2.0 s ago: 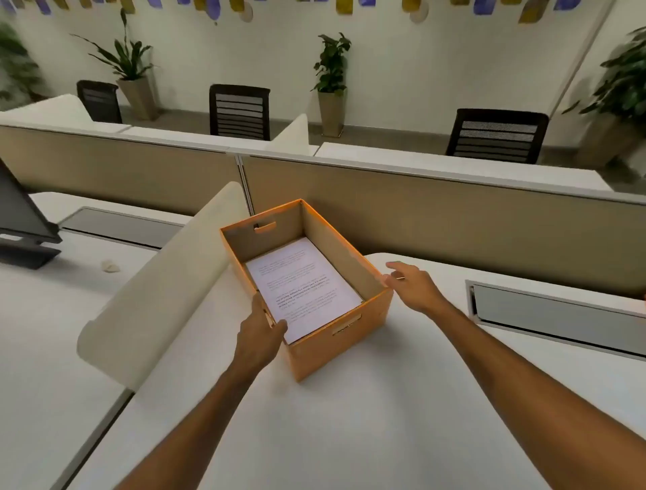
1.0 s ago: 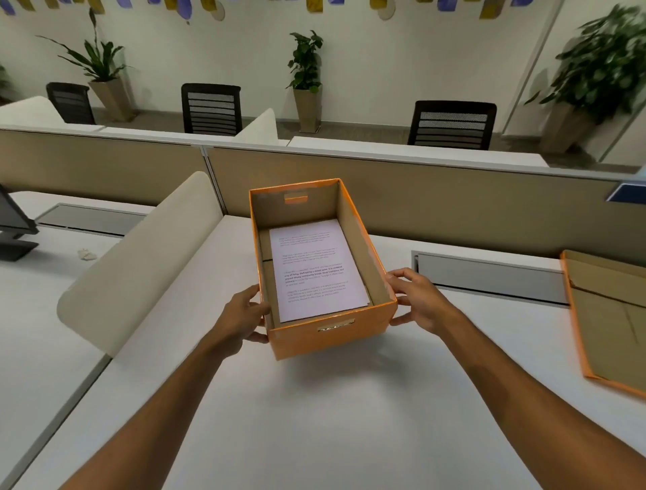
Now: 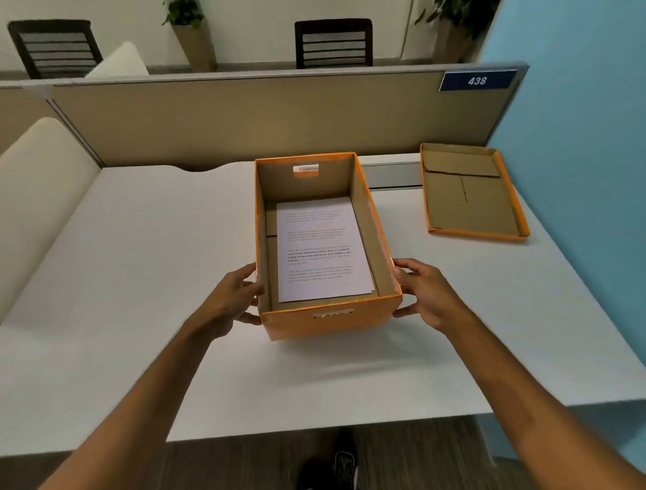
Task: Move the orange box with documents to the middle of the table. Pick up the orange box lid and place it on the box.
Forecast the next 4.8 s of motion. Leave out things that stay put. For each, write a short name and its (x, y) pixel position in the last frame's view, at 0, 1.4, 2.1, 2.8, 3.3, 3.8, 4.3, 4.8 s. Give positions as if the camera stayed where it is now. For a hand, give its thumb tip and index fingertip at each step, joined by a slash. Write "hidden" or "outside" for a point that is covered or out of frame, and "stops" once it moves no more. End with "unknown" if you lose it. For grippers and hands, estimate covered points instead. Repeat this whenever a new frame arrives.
orange cardboard box with documents: (323, 248) (314, 282) stops
orange box lid: (470, 192) (470, 192) (470, 192) (470, 192) (453, 201) (454, 200) (444, 196) (423, 165)
left hand: (269, 280)/(266, 263) (267, 326)/(245, 288) (395, 272)/(383, 238) (455, 228)/(435, 211) (449, 222)/(427, 212) (444, 213)/(443, 217) (451, 209)/(450, 199) (440, 213)/(429, 192)
right hand: (394, 267)/(387, 260) (401, 319)/(397, 317) (450, 267)/(450, 261) (523, 228)/(520, 224) (527, 228)/(528, 220) (538, 229)/(526, 224) (532, 235)/(523, 223) (498, 202)/(494, 195)

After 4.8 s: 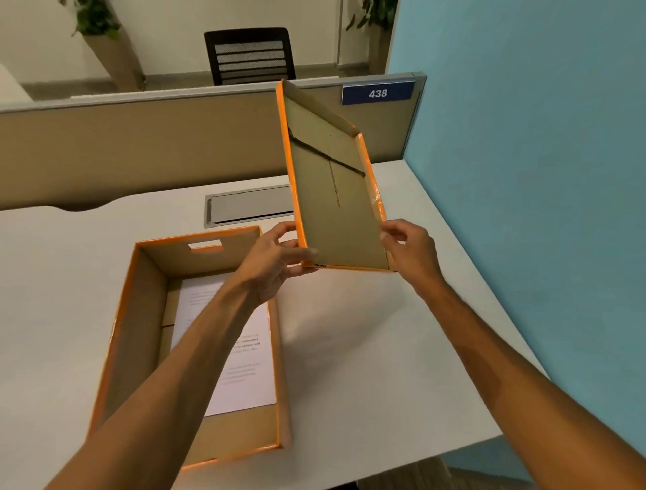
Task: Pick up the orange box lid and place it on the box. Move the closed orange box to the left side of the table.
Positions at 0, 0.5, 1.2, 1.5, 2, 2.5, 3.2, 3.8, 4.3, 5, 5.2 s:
orange box lid: (332, 185) (294, 134) (226, 69) (223, 107) (187, 172) (184, 290) (197, 334) (200, 335) (205, 333) (215, 343) (216, 343)
left hand: (315, 256)/(309, 230) (281, 315)/(262, 258) (245, 275)/(224, 220) (138, 234)/(123, 228) (55, 287)/(72, 273) (48, 400)/(63, 366) (82, 428)/(99, 403) (83, 423)/(104, 399) (93, 363)/(110, 348) (128, 263)/(144, 275) (133, 258)/(141, 270)
right hand: (384, 234)/(382, 224) (244, 249)/(258, 239) (251, 199)/(277, 167) (272, 212)/(285, 173) (264, 233)/(283, 195) (242, 330)/(267, 296) (252, 365)/(266, 340) (257, 357)/(267, 336) (256, 313)/(261, 304) (250, 232)/(254, 241) (251, 228)/(254, 239)

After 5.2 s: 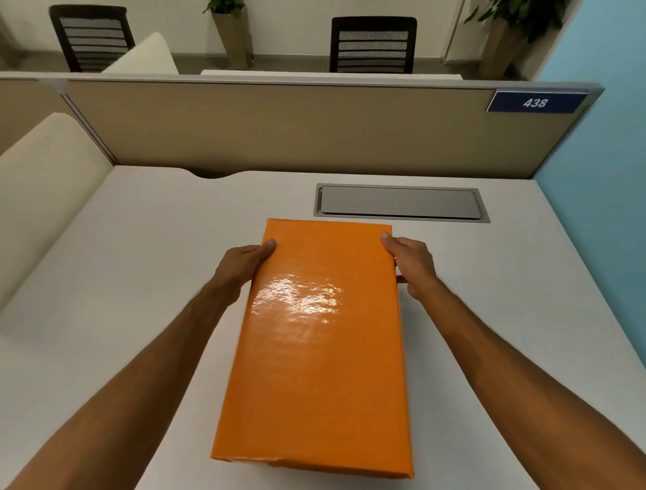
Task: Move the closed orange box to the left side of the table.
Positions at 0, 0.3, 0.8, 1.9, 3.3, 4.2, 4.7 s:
orange cardboard box with documents: (315, 470) (315, 470) (315, 470) (312, 466) (87, 291) (69, 257) (59, 257)
orange box lid: (321, 335) (320, 337) (319, 339) (310, 349) (73, 203) (61, 179) (50, 179)
left hand: (274, 240)/(271, 250) (274, 243)/(269, 250) (270, 269)/(260, 253) (246, 336)/(242, 316) (42, 210)/(46, 201) (32, 182)/(35, 177) (53, 184)/(48, 165)
right hand: (385, 232)/(383, 244) (383, 233)/(382, 245) (390, 258)/(387, 258) (386, 343)/(392, 320) (122, 212)/(161, 195) (110, 192)/(148, 179) (162, 197)/(175, 191)

